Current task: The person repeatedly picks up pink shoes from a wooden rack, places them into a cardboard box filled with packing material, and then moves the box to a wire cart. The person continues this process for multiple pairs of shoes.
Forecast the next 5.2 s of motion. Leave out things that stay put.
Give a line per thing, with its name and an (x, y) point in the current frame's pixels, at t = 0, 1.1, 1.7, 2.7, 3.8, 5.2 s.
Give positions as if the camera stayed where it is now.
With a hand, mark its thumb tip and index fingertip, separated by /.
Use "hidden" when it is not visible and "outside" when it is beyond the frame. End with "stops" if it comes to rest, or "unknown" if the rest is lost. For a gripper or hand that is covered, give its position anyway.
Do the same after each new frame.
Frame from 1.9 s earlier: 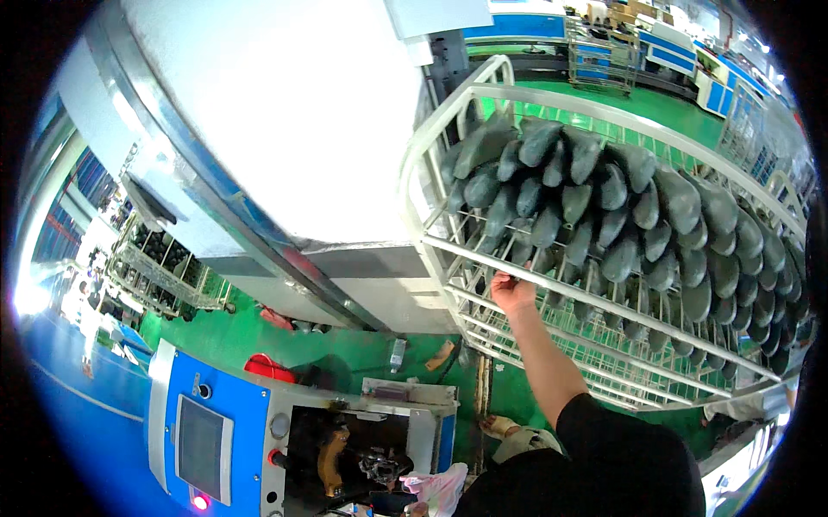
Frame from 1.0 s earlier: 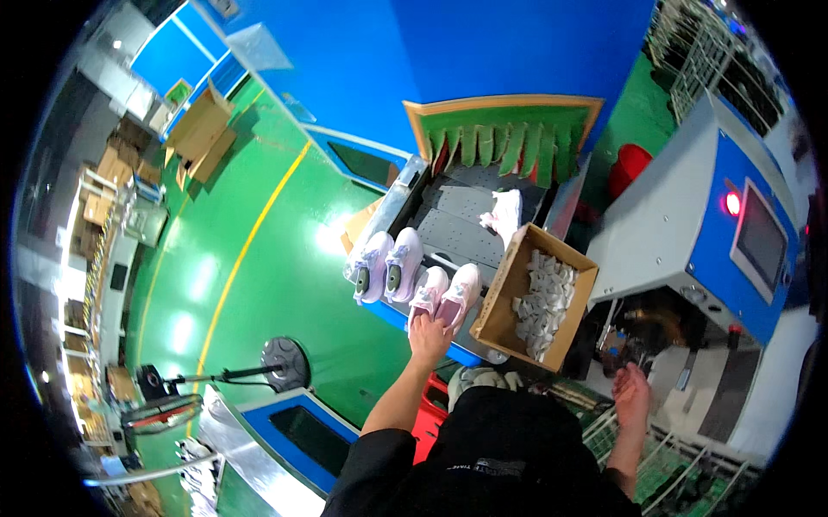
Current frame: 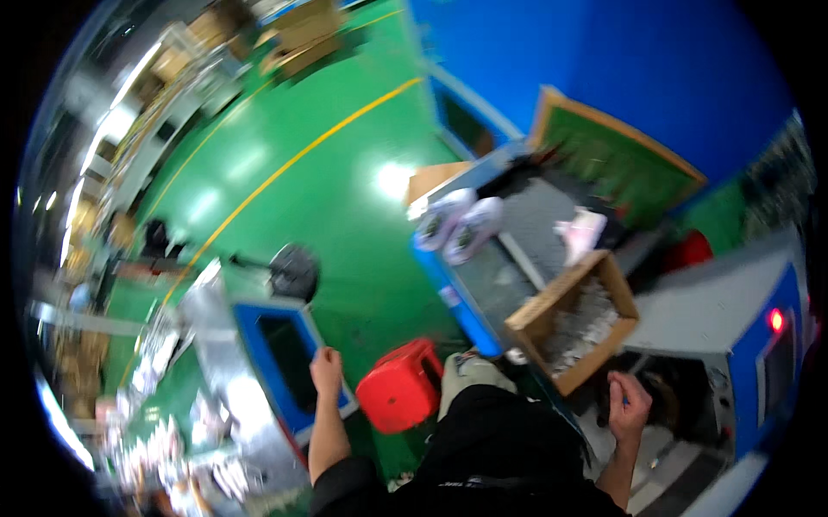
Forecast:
pink sneaker: (581, 235) (581, 235) (578, 410) (609, 427) (542, 477) (563, 425)
dark green shoe last: hidden hidden (592, 392) hidden (626, 431) hidden
left hand: (333, 351)/(331, 351) (552, 241)/(543, 221) (609, 373)/(606, 383) (597, 425)/(589, 428) (581, 444)/(560, 461) (571, 432)/(573, 422)
right hand: (620, 382)/(620, 373) (714, 366)/(732, 355) (607, 432)/(640, 392) (628, 415)/(664, 414) (579, 471)/(608, 470) outside

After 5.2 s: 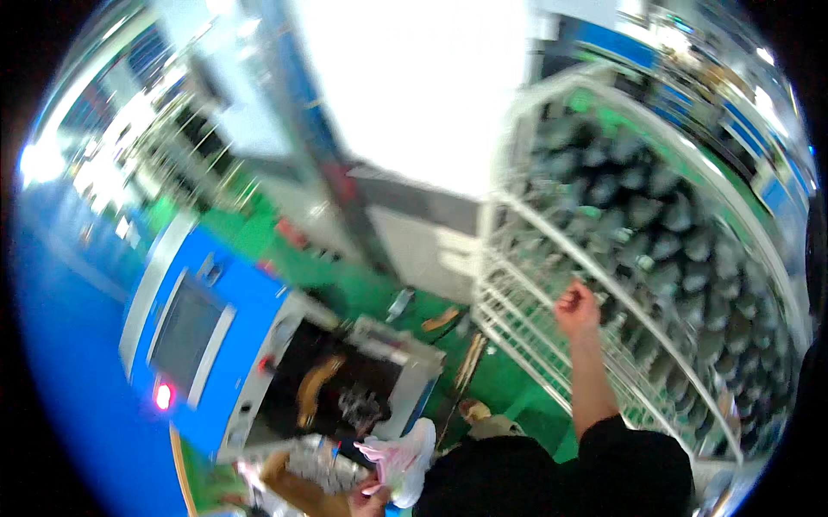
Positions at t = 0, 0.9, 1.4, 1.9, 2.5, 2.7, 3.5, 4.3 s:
pink sneaker: (402, 461) outside stops
pink sneaker: (224, 489) (224, 489) (226, 489) (252, 514) (361, 447) (357, 420) (330, 411) (396, 481)
dark green shoe last: hidden hidden hidden (285, 501) (367, 420) (361, 400) hidden (381, 405)
small white foam pad: hidden hidden hidden hidden (385, 446) (404, 436) (338, 478) hidden
left hand: (384, 489)/(382, 478) (291, 512)/(276, 508) (259, 484)/(253, 487) (290, 504)/(294, 493) (385, 457)/(385, 456) (403, 448)/(406, 443) (338, 477)/(349, 478) (407, 463)/(426, 459)
right hand: (577, 282)/(578, 286) (242, 414)/(227, 388) (257, 424)/(238, 393) (296, 504)/(270, 465) (398, 420)/(382, 399) (388, 399)/(378, 360) (363, 399)/(338, 371) (393, 429)/(399, 409)

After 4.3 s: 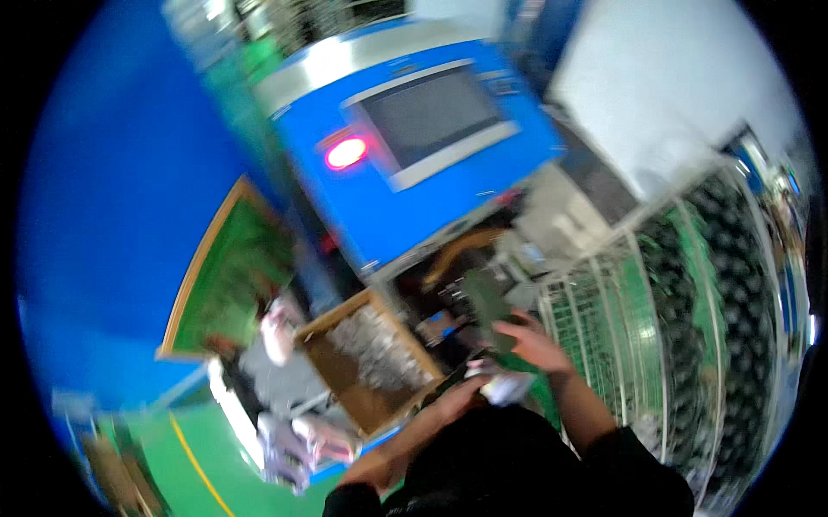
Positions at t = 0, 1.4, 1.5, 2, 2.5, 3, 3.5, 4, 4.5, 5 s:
pink sneaker: (326, 439) (326, 439) (326, 439) (344, 479) outside hidden hidden hidden hidden hidden
pink sneaker: (502, 384) (368, 441) (339, 446) (359, 471) outside hidden hidden hidden hidden hidden
pink sneaker: (276, 332) (276, 332) (276, 332) (276, 332) (276, 332) (276, 332) (281, 342) (308, 388) (459, 365) (528, 316)
dark green shoe last: hidden hidden hidden hidden hidden hidden hidden hidden (430, 375) (495, 303)
left hand: (485, 376)/(494, 381) (355, 479)/(357, 457) (358, 463)/(355, 455) (386, 475)/(380, 478) outside (346, 415)/(334, 412) (288, 322)/(274, 328) (309, 414)/(293, 400) (417, 357)/(429, 350) (502, 352)/(497, 347)
right hand: (498, 333)/(498, 319) (639, 295)/(636, 293) (589, 277)/(583, 275) (455, 329)/(450, 321) (433, 372)/(424, 364) (404, 266)/(389, 234) (413, 270)/(410, 230) (383, 354)/(367, 310) (473, 381)/(450, 314) (531, 301)/(522, 276)

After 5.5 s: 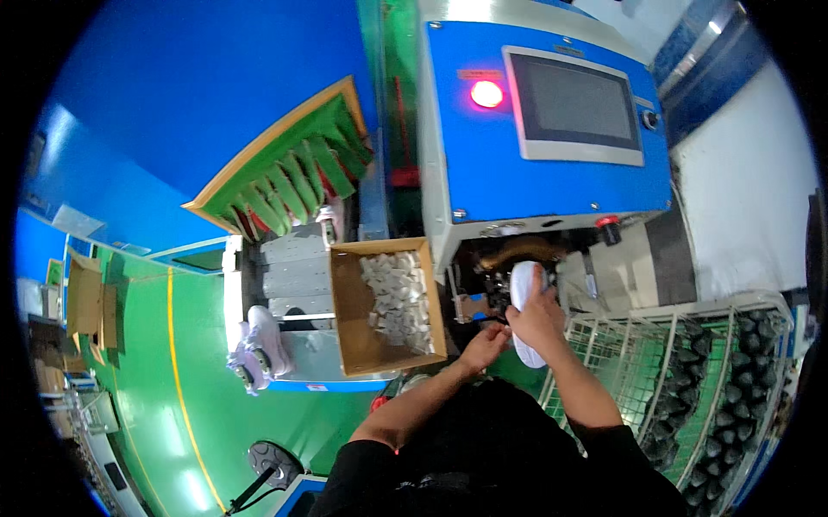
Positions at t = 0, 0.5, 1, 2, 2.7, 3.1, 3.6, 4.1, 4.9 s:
pink sneaker: (528, 313) (531, 294) (519, 383) (497, 375) (349, 328) (303, 345) stops
pink sneaker: hidden hidden hidden hidden hidden hidden (267, 214) (266, 216) (432, 348)
dark green shoe last: (532, 315) (529, 314) (526, 313) (655, 447) hidden hidden hidden hidden hidden
small white foam pad: (506, 332) (405, 331) hidden hidden hidden hidden hidden hidden hidden
left hand: (508, 335)/(510, 336) (412, 329)/(404, 329) (504, 357)/(516, 375) (481, 361)/(481, 360) (328, 369)/(332, 348) (321, 358)/(316, 369) (267, 199)/(265, 186) (278, 232)/(275, 230) (394, 331)/(405, 334)
right hand: (517, 306)/(543, 265) (518, 297)/(544, 257) (509, 405)/(534, 361) (644, 458)/(653, 441) (629, 367)/(625, 364) (545, 259)/(550, 230) (506, 235)/(529, 202) (494, 248)/(537, 214) (438, 372)/(443, 292)

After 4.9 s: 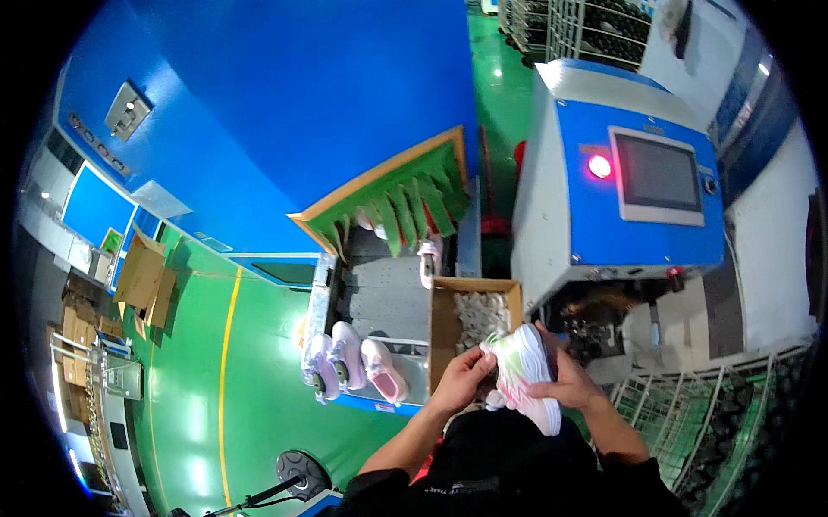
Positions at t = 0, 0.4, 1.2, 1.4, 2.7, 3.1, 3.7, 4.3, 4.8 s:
pink sneaker: (383, 370) (383, 370) (383, 370) (383, 370) (383, 370) (383, 370) (383, 370) (366, 449) outside
pink sneaker: (524, 375) (621, 387) (606, 335) (607, 333) (565, 416) (589, 439) (408, 366) (386, 446) outside
dark green shoe last: (489, 375) (603, 360) hidden hidden (654, 481) (679, 507) hidden hidden hidden
small white foam pad: (495, 399) (589, 389) (532, 382) (489, 355) hidden hidden hidden hidden hidden
left hand: (492, 358)/(499, 361) (579, 393)/(577, 392) (531, 376)/(531, 380) (498, 358)/(492, 366) (552, 397)/(552, 395) (588, 424)/(591, 416) (404, 398)/(402, 385) (394, 471)/(388, 467) outside
right hand: (529, 394)/(539, 327) (627, 383)/(623, 360) (599, 339)/(614, 306) (600, 337)/(618, 306) (646, 497)/(645, 485) (666, 516)/(671, 510) (675, 414)/(671, 414) (574, 343)/(571, 335) (525, 363)/(519, 353)

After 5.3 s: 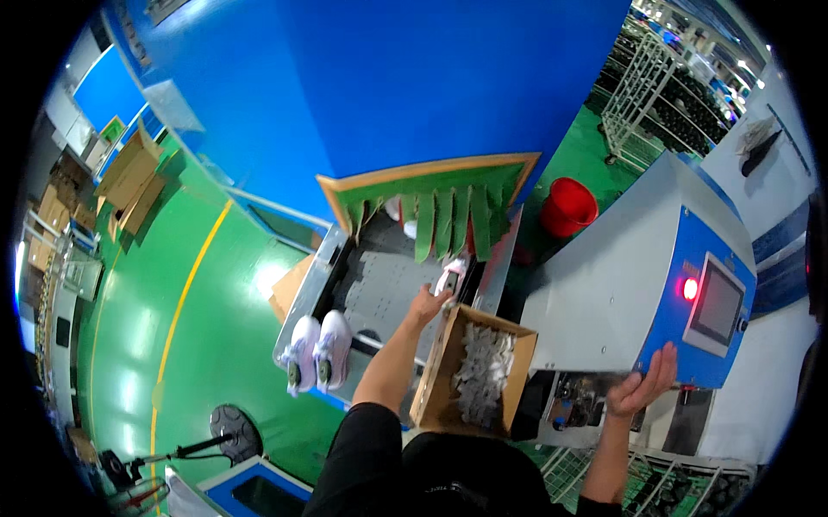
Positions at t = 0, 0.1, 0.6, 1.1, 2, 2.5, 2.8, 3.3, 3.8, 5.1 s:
pink sneaker: (450, 279) (453, 277) (405, 292) (529, 454) (611, 450) (609, 414) (603, 430) (583, 462) (616, 438) (559, 479)
dark green shoe last: (449, 283) (451, 281) hidden hidden (600, 428) (588, 432) (581, 435) (571, 439) hidden (582, 425)
small white foam pad: hidden hidden hidden hidden (572, 452) (551, 450) (487, 390) hidden hidden hidden
small white foam pad: hidden hidden hidden hidden hidden hidden hidden (560, 458) (535, 449) hidden
left hand: (448, 292)/(429, 287) (465, 291)/(442, 282) (392, 305)/(397, 309) (488, 432)/(493, 428) (566, 457)/(564, 452) (547, 447)/(543, 446) (496, 406)/(480, 401) (563, 467)/(553, 456) (540, 445)/(532, 436) (557, 453)/(552, 480)
right hand: (641, 375)/(661, 349) (637, 383)/(662, 358) (633, 375)/(657, 356) (525, 466)/(550, 419) (606, 446)/(625, 421) (593, 413)/(620, 383) (592, 429)/(619, 396) (587, 466)/(583, 445) (607, 436)/(637, 411) (545, 491)/(581, 464)

